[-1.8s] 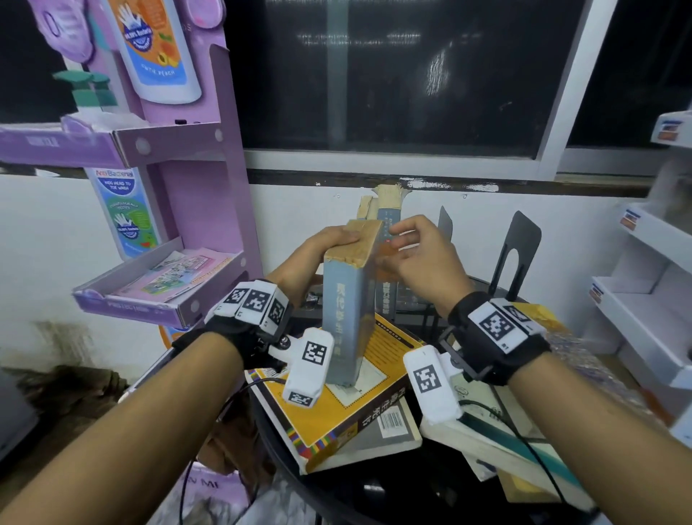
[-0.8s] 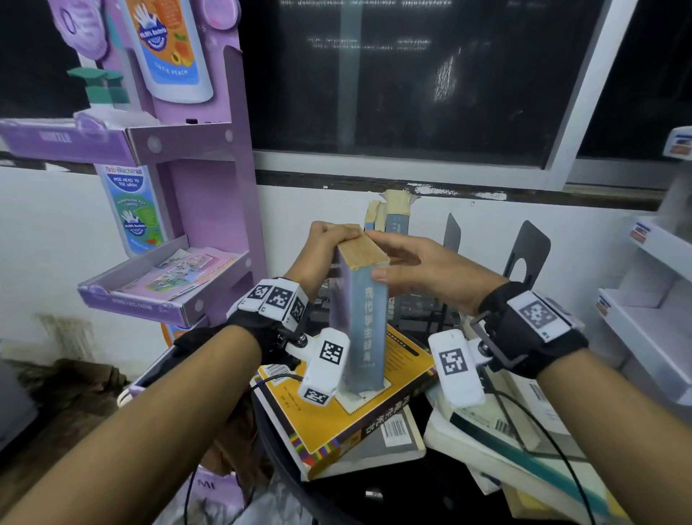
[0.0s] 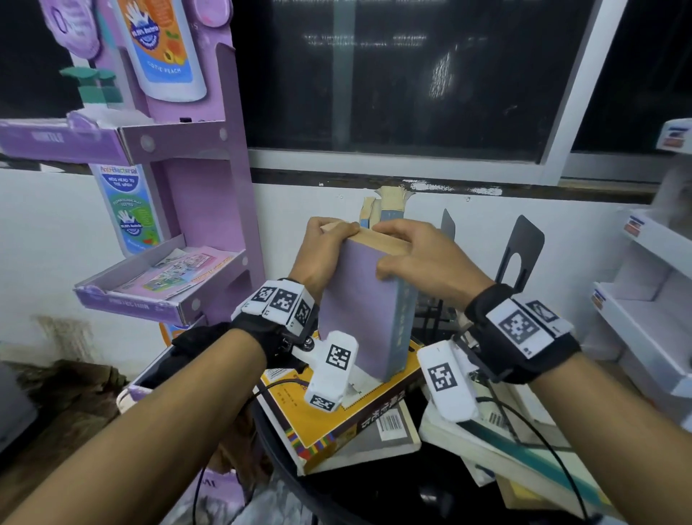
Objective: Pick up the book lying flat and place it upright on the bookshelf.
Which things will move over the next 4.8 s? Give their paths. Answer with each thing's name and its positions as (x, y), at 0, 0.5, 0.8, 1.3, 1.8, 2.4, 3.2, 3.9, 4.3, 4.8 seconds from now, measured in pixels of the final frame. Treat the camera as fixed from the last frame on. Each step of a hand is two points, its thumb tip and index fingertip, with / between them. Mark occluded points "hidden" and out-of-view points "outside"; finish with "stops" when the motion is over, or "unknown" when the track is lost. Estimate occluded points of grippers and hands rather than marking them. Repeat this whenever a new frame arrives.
thick lavender book with blue spine: (368, 303) (364, 309) (379, 308) (441, 286) (439, 267) (437, 254) (418, 270) (413, 269) stops
left hand: (354, 222)/(345, 225) (338, 223)/(347, 219) (350, 210)/(370, 223) (373, 204)/(379, 202) (385, 216)/(379, 199) (407, 221)/(402, 201) stops
right hand: (373, 269)/(369, 227) (355, 275)/(358, 223) (371, 270)/(379, 222) (441, 240)/(453, 200) (438, 227)/(450, 192) (434, 220)/(450, 194) (404, 240)/(418, 232) (398, 264)/(418, 224) (395, 260)/(414, 226) (394, 263)/(413, 229)

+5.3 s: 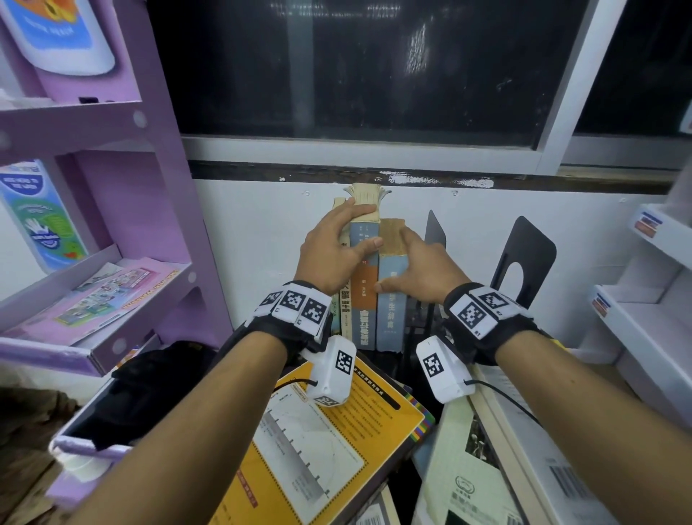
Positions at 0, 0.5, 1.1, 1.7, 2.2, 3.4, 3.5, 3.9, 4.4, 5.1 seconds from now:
thick lavender book with blue spine: (391, 296) (417, 292) stops
white and yellow book with painting cover: (541, 444) (541, 444) (541, 444) (541, 444) (541, 444) (554, 382) (549, 365) (530, 330) (558, 358) (512, 341)
left hand: (380, 236)/(374, 204) (374, 244)/(366, 209) (474, 319)/(445, 278) (519, 367)/(467, 326) (512, 386)/(458, 329) (508, 338)/(470, 261) (508, 324)/(471, 245) (503, 296)/(465, 216) (509, 275)/(495, 248) (419, 240)/(410, 205)
right hand: (372, 286)/(394, 238) (401, 289)/(411, 242) (513, 343)/(527, 327) (593, 399)/(599, 382) (596, 408)/(598, 393) (585, 390)/(594, 321) (574, 376)/(595, 305) (545, 342)/(589, 274) (619, 319)/(603, 251) (522, 274)/(526, 209)

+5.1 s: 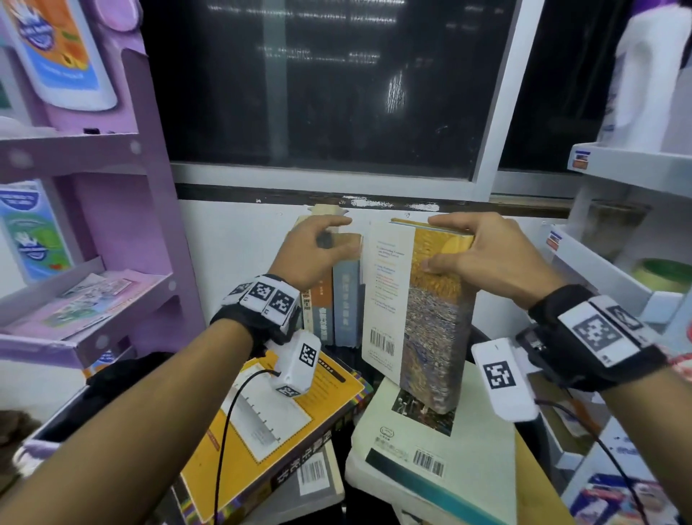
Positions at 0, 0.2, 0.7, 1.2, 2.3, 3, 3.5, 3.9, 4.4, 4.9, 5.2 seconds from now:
white and yellow book with painting cover: (416, 312) (413, 300) (399, 281) (396, 266) (365, 274) (361, 277) (364, 276) (363, 272) (362, 271) stops
left hand: (355, 242)/(350, 217) (356, 249)/(348, 221) (347, 268)/(352, 246) (344, 269)/(350, 248) (344, 265)/(337, 218) (345, 263)/(340, 218) (346, 264)/(340, 218) stops
right hand: (420, 263)/(427, 219) (417, 254)/(425, 213) (403, 246)/(406, 211) (402, 234)/(409, 202) (366, 238)/(377, 228) (355, 313)/(350, 240) (361, 299)/(359, 233) (358, 290)/(357, 230) (358, 287)/(357, 229) stops

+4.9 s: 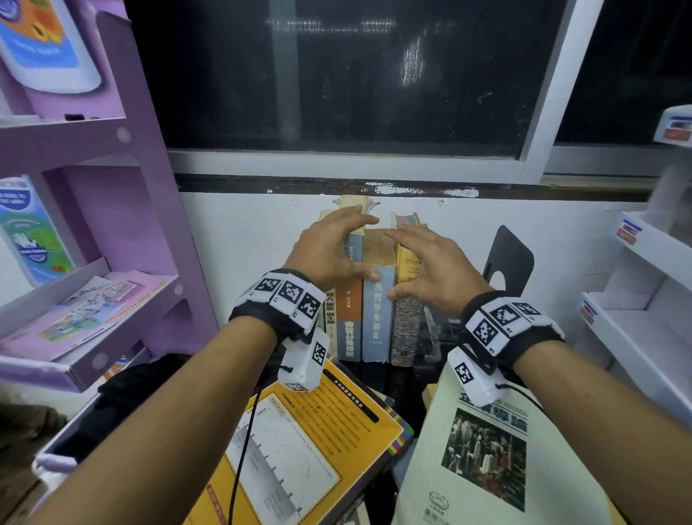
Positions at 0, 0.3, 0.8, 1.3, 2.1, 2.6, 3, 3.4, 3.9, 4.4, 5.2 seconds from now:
white and yellow book with painting cover: (407, 300) (405, 300) (403, 303) (404, 321) (380, 424) stops
orange-yellow book with dark spine: (298, 447) (298, 447) (298, 447) (298, 447) (298, 447) (295, 450) (295, 454) (290, 446) (254, 427) (270, 368) (303, 375)
left hand: (380, 276)/(375, 216) (379, 276)/(374, 215) (382, 274)/(371, 217) (364, 279)/(352, 217) (312, 360)/(289, 305) (300, 420)/(287, 372) (298, 433)/(288, 377) (282, 432)/(279, 358) (249, 382)/(249, 330) (234, 324)/(230, 271) (253, 260)/(259, 251)
right hand: (385, 297)/(387, 226) (384, 296)/(384, 228) (385, 297)/(385, 231) (386, 280)/(384, 231) (358, 343)/(369, 292) (330, 422)/(373, 382) (332, 444)/(367, 419) (327, 427)/(359, 412) (277, 354)/(304, 315) (277, 298)/(299, 246) (317, 342)/(319, 264)

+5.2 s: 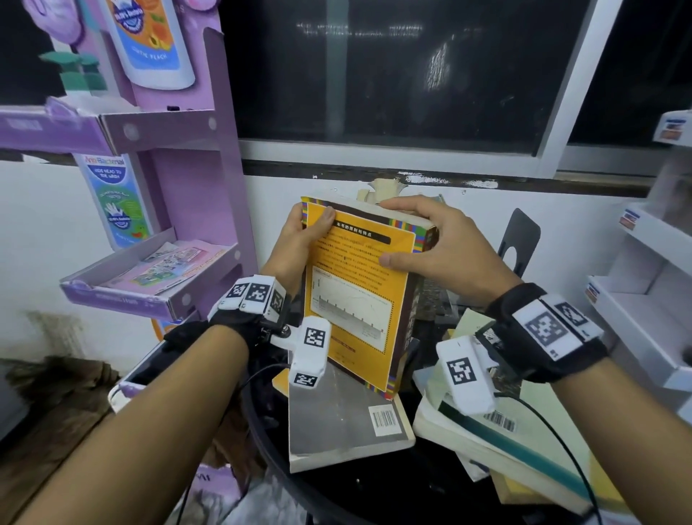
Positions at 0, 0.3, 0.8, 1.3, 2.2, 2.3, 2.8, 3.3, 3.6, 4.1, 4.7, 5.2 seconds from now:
orange-yellow book with dark spine: (360, 294) (357, 296) (347, 302) (351, 304) (497, 267) (514, 262) (537, 245) (499, 232) (479, 229) (465, 233) (455, 248) (454, 251)
left hand: (329, 209)/(328, 208) (325, 209)/(328, 209) (324, 207)/(339, 207) (327, 202)/(336, 212) (419, 194)/(420, 184) (435, 194)/(433, 179) (466, 200)/(456, 185) (455, 213)/(442, 194) (454, 215)/(444, 194) (455, 221)/(446, 199) (453, 250)/(443, 203) (456, 251)/(446, 206)
right hand: (381, 255)/(383, 206) (369, 259)/(377, 208) (337, 254)/(350, 212) (356, 245)/(362, 200) (515, 187)/(529, 143) (536, 183)/(551, 140) (554, 178)/(570, 142) (507, 176)/(520, 151) (486, 184)/(492, 169) (464, 189)/(471, 174) (450, 195)/(456, 187) (454, 190)/(455, 194)

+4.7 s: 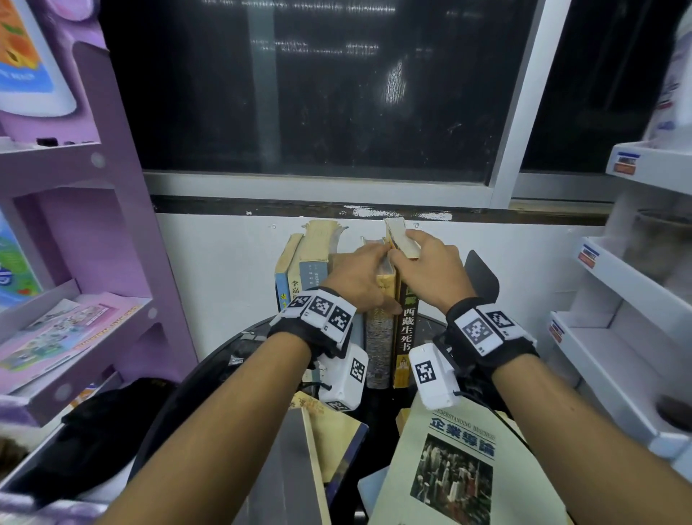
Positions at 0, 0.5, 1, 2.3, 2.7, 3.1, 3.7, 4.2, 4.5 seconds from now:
pale green book with teal stripe: (465, 471) (465, 471) (465, 471) (463, 508) (461, 513) (462, 509) (458, 446) (449, 421) (448, 424)
left hand: (403, 312)/(389, 251) (405, 313)/(393, 254) (404, 310)/(391, 247) (440, 442)/(408, 403) (451, 469)/(427, 437) (442, 466)/(429, 436) (444, 397)/(421, 356) (426, 362)/(405, 320) (428, 373)/(408, 323)
right hand: (393, 248)/(402, 234) (397, 243)/(400, 243) (403, 244)/(410, 236) (507, 442)/(529, 439) (505, 471)/(526, 464) (505, 467)/(530, 447) (499, 395)/(535, 350) (506, 354)/(506, 317) (495, 361)/(498, 318)

